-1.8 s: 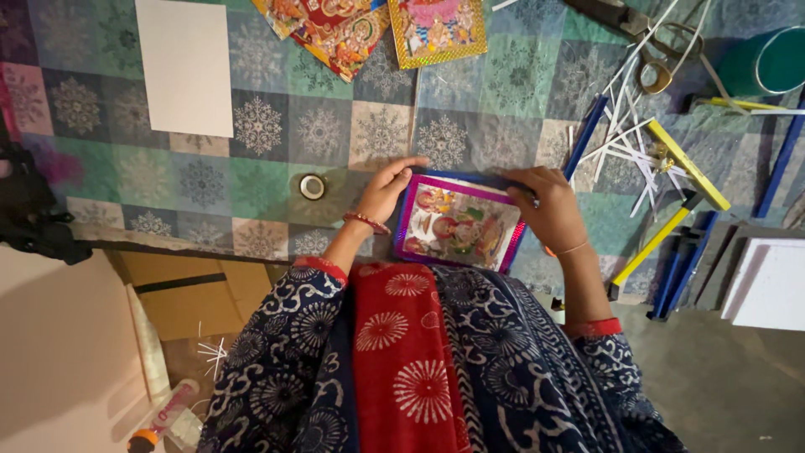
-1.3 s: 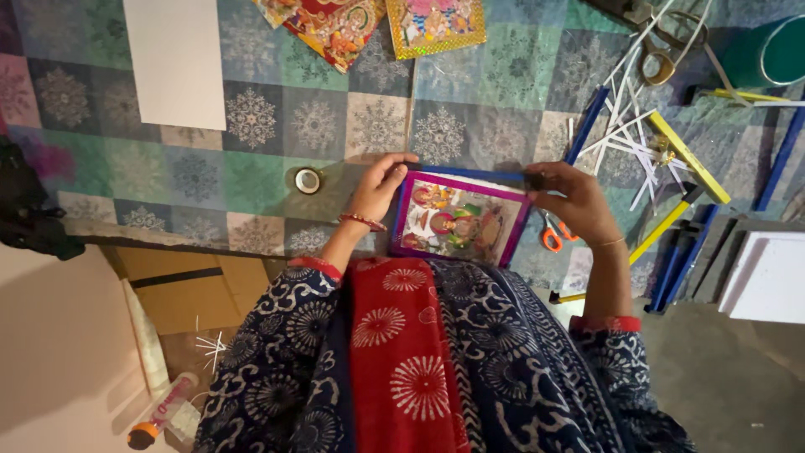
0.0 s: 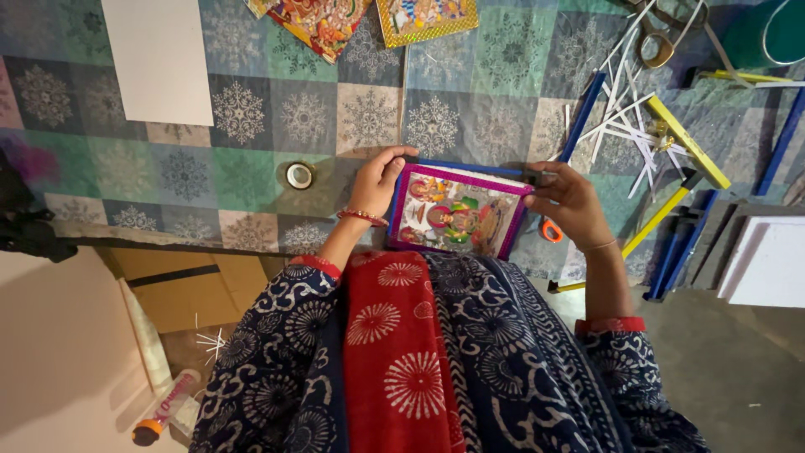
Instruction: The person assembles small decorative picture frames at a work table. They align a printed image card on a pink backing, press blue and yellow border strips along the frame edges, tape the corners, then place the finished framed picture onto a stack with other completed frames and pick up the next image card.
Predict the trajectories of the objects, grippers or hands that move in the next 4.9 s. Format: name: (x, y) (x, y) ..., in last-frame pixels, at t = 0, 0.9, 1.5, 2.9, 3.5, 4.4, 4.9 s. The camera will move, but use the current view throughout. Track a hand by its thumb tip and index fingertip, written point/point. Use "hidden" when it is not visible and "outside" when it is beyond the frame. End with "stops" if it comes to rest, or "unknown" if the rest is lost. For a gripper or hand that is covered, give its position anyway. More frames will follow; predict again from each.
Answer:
pink-bordered framed deity picture: (458, 210) (460, 210) (461, 210) (461, 179) (469, 160) (469, 172) (466, 184)
left hand: (402, 158)/(412, 153) (403, 158)/(413, 153) (405, 158)/(414, 154) (543, 170)/(540, 151) (557, 153)/(555, 125) (562, 155)/(562, 114) (555, 166)/(556, 122)
right hand: (530, 201)/(532, 169) (543, 175)/(535, 168) (544, 180)/(539, 174) (568, 168)/(571, 153) (582, 147)/(583, 131) (580, 152)/(589, 138) (573, 161)/(572, 147)

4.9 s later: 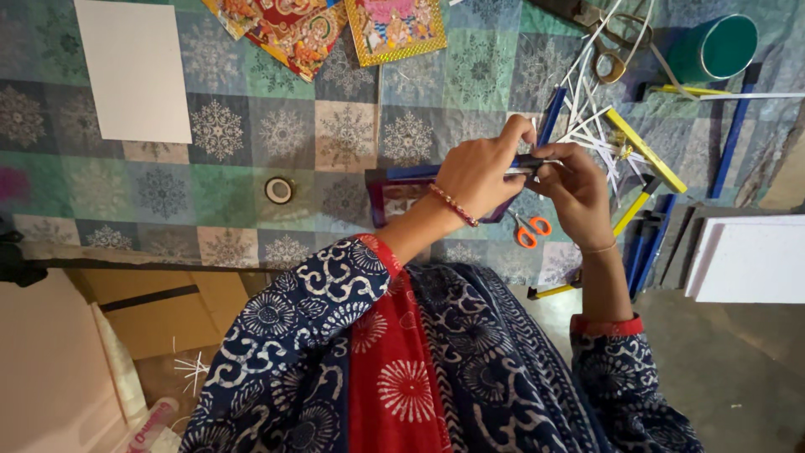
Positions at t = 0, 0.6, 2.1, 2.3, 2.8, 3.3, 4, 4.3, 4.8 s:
pink-bordered framed deity picture: (443, 194) (439, 201) (425, 222) (422, 224) (430, 223) (431, 225) (430, 227) (430, 227) (436, 220)
left hand: (526, 174)/(523, 132) (517, 176)/(510, 141) (477, 184)/(485, 170) (479, 191)/(483, 179) (381, 192)/(368, 164) (378, 198)/(369, 176) (436, 193)/(446, 185) (437, 209)/(451, 183) (397, 189)/(409, 164)
right hand: (542, 169)/(540, 156) (528, 178)/(527, 155) (486, 200)/(495, 170) (485, 207)/(493, 178) (493, 206)/(504, 189) (488, 208)/(500, 185) (482, 211)/(485, 186) (482, 211)/(486, 186) (485, 208)/(493, 180)

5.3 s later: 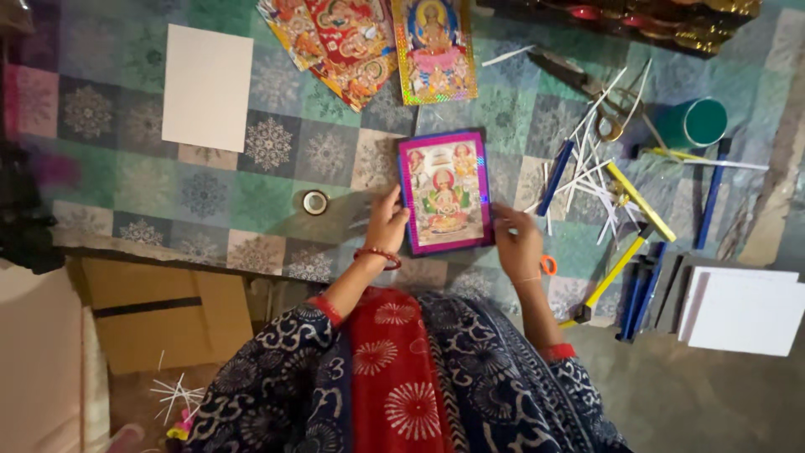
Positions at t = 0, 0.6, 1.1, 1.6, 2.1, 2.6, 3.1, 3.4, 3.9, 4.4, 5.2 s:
pink-bordered framed deity picture: (445, 191) (428, 174) (434, 165) (452, 167) (442, 153) (417, 254) (427, 202) (434, 153) (416, 115) (425, 116) (293, 129)
left hand: (409, 208)/(401, 182) (388, 162)/(384, 143) (401, 151)/(401, 135) (429, 178)/(426, 145) (400, 151)/(373, 87) (389, 190)/(392, 175) (393, 142)/(393, 123) (398, 87)/(398, 70) (371, 46)/(366, 33) (361, 65)/(353, 55) (269, 164)/(249, 136)
right hand: (501, 221)/(500, 206) (451, 253)/(477, 207) (462, 184)/(466, 168) (457, 186)/(465, 171) (491, 131)/(525, 81) (470, 217)/(483, 175) (477, 160)/(496, 127) (488, 130)/(511, 90) (470, 191)/(479, 169) (432, 203)/(493, 164) (328, 204)/(339, 169)

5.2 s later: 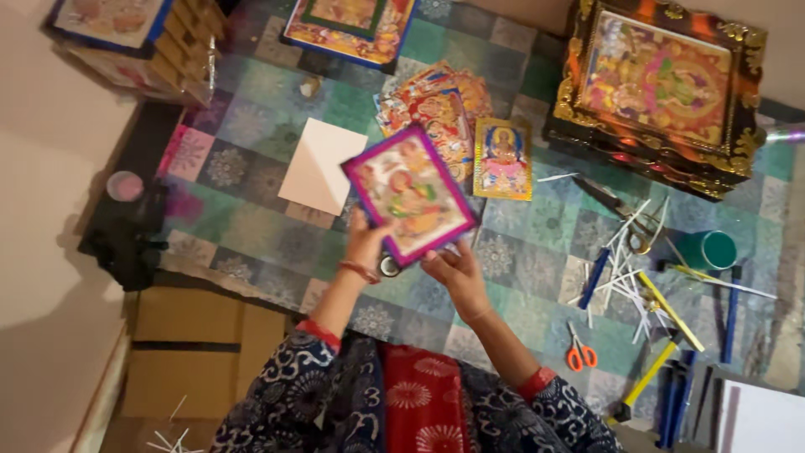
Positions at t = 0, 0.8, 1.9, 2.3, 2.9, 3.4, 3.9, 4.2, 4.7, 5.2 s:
pink-bordered framed deity picture: (410, 195) (246, 201) stops
stack of large green- and blue-bordered pictures: (350, 28) (350, 28) (358, 28) (411, 84) (462, 65) (462, 56) (465, 78) stops
stack of orange Ganesha picture cards: hidden hidden outside outside outside outside (355, 46) (425, 213) (502, 250) (510, 263)
left hand: (393, 217)/(377, 194) (216, 189)/(196, 170) (335, 71)/(319, 67) (381, 129)/(370, 121) outside outside (320, 86)/(315, 79) (384, 210)/(386, 205) (450, 239)/(450, 227) (473, 240)/(461, 224)
right hand: (435, 255)/(443, 231) (441, 239)/(439, 232) (455, 101)/(452, 100) (460, 99)/(454, 97) (495, 68)/(492, 75) (490, 79)/(495, 60) (476, 131)/(487, 120) (476, 229)/(480, 220) (534, 275)/(540, 262) (533, 299)/(536, 293)

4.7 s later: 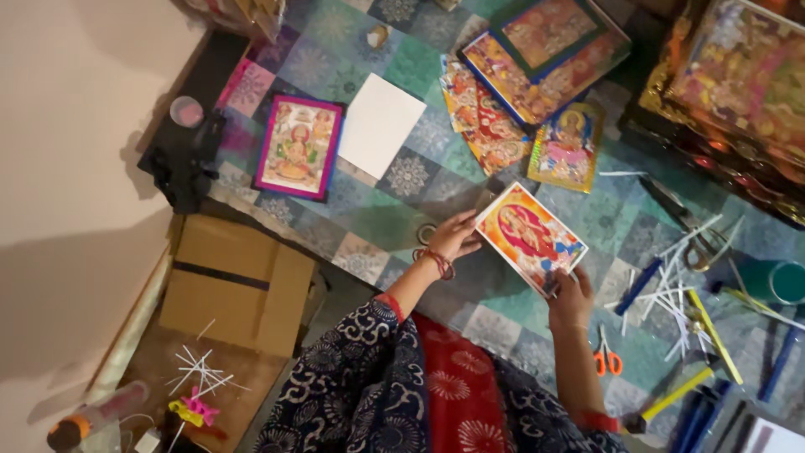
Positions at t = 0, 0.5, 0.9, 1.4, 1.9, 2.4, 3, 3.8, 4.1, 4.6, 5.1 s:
stack of orange Ganesha picture cards: (531, 237) (537, 251) (515, 246) (488, 234) (477, 233) (339, 67) (334, 29) stops
brown cardboard backing: hidden hidden (560, 253) (545, 243) (523, 238) (522, 223) (533, 230) stops
picture card with three deities: hidden hidden hidden hidden hidden hidden hidden (426, 82) (405, 141) (462, 227) (456, 238)
white backing board: (780, 440) (780, 440) (780, 440) (780, 440) (780, 440) (780, 440) (780, 440) (780, 440) outside outside (606, 307)
left hand: (480, 215)/(482, 204) (503, 221)/(495, 202) (482, 218)/(476, 204) (465, 248)/(464, 233) (457, 226)/(457, 222) (324, 43)/(324, 48) (448, 66)/(434, 17) (404, 77)/(409, 67) (377, 156)/(377, 140) (432, 241)/(430, 227) (436, 254)/(436, 246)
right hand: (559, 269)/(568, 256) (552, 291)/(557, 287) (542, 293)/(544, 285) (519, 280)/(538, 264) (504, 273)/(558, 235) (544, 232)/(543, 228) (561, 197)/(584, 194) (636, 357)/(655, 364) (792, 446)/outside (790, 450)/outside (638, 345)/(657, 344)

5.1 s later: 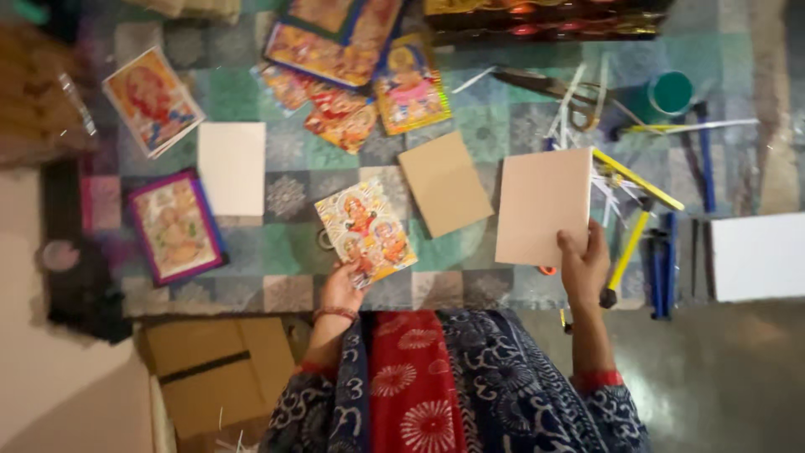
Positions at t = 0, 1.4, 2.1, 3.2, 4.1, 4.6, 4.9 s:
brown cardboard backing: (445, 182) (394, 162) hidden (263, 177) stops
picture card with three deities: (366, 232) (423, 178) (275, 169) (468, 200) (534, 185) stops
white backing board: (545, 208) (507, 200) (459, 187) (436, 193) (401, 189) (383, 191) (319, 174)
white backing board: (758, 257) (758, 257) (758, 257) (758, 257) (778, 252) (777, 250) (787, 253)
left hand: (355, 257)/(353, 249) (401, 185)/(400, 186) (257, 179)/(256, 180) (411, 231)/(395, 212) (405, 228)/(371, 189) (386, 227)/(350, 194) (333, 209)/(288, 180)
right hand: (570, 235)/(587, 224) (516, 225)/(523, 205) (469, 214)/(481, 189) (497, 226)/(510, 204) (720, 246)/(779, 277) (717, 246)/outside (727, 250)/outside

